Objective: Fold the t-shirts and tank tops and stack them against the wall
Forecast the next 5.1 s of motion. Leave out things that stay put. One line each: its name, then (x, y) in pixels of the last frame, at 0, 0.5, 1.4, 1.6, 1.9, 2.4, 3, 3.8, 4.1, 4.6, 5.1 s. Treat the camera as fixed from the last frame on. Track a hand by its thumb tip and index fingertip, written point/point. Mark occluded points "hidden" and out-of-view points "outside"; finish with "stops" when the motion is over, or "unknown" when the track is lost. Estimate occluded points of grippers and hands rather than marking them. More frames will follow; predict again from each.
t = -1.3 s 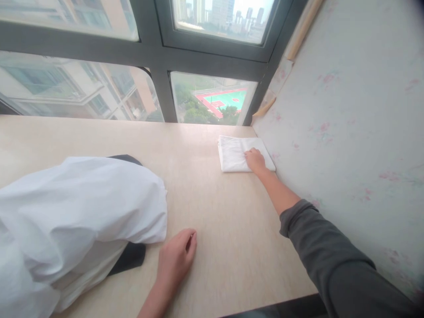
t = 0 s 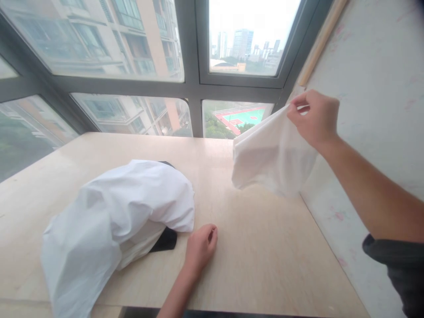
off-white t-shirt with small chest logo: (273, 157) (257, 124) (185, 116) (124, 103) (121, 194) stops
right hand: (292, 108)/(289, 107) (296, 12)/(286, 11) outside outside (201, 180)/(197, 172) (240, 234)/(241, 242) stops

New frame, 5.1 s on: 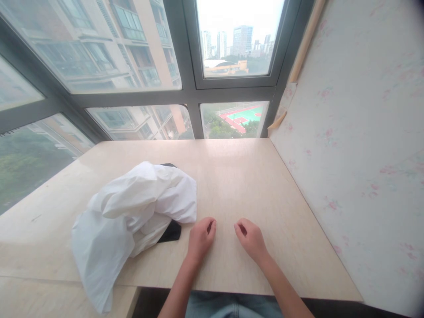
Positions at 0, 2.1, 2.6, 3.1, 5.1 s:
off-white t-shirt with small chest logo: (130, 193) (235, 199) (236, 199) (239, 212) (236, 189)
left hand: (214, 223)/(216, 226) (208, 206)/(200, 193) (215, 218)/(217, 206) (198, 215)/(197, 214) (202, 113)/(203, 108)
right hand: (237, 225)/(238, 232) (245, 225)/(245, 212) (239, 234)/(241, 222) (307, 204)/(312, 186) unknown

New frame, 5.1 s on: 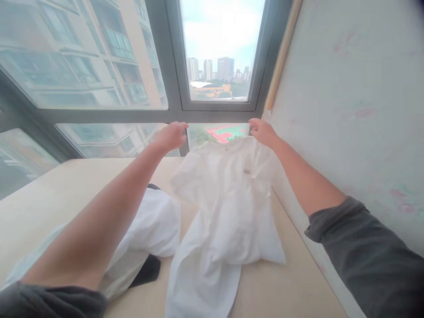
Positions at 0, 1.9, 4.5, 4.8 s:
off-white t-shirt with small chest logo: (224, 212) (220, 239) (217, 133) (221, 160)
left hand: (188, 137)/(190, 132) (136, 242)/(137, 237) unknown

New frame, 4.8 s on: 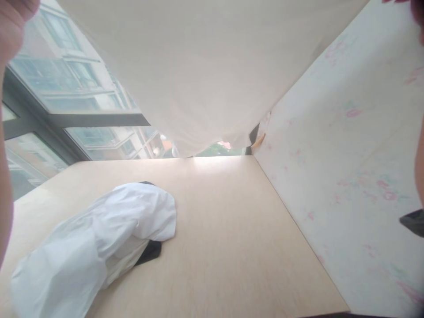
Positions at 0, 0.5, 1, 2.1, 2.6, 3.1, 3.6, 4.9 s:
off-white t-shirt with small chest logo: (224, 158) (233, 208) (229, 234) (227, 219) (230, 217) (228, 214) (225, 212) (222, 216)

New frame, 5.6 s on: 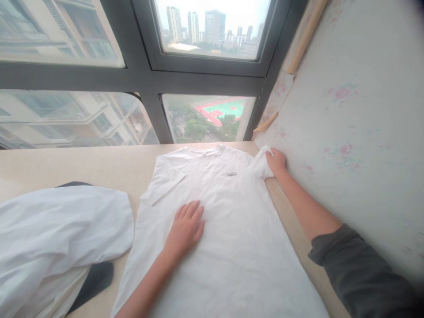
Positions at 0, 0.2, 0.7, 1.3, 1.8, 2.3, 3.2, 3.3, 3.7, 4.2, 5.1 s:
off-white t-shirt with small chest logo: (212, 225) (213, 224) (214, 227) (215, 222) (212, 219) (211, 217) stops
left hand: (202, 221)/(206, 209) (202, 221)/(205, 209) (202, 221)/(206, 209) (235, 172)/(236, 168) (232, 173)/(230, 169) (244, 167)/(244, 160) (244, 158)/(245, 154) (243, 155)/(242, 154) (247, 152)/(242, 148) (244, 155)/(239, 148) (251, 163)/(250, 157)
right hand: (266, 153)/(265, 155) (266, 155)/(263, 154) (265, 186)/(257, 173) (263, 184)/(257, 170) (264, 165)/(262, 167) (261, 160)/(264, 159) (253, 182)/(244, 178) (259, 187)/(250, 175) (265, 179)/(263, 171) (268, 180)/(261, 173) (250, 182)/(251, 171)

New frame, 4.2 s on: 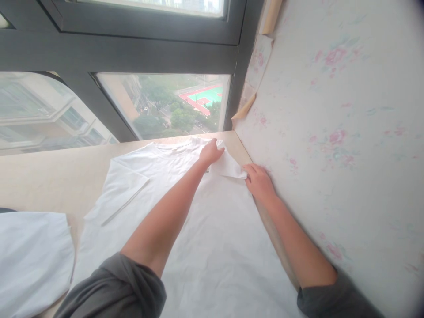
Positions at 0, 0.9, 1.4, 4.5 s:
off-white t-shirt with small chest logo: (182, 225) (184, 225) (186, 233) (160, 289)
left hand: (222, 150)/(217, 141) (230, 158)/(229, 151) (213, 173)/(212, 161) outside
right hand: (249, 177)/(241, 169) (230, 181)/(230, 168) (243, 177)/(237, 170) (195, 199)/(189, 186)

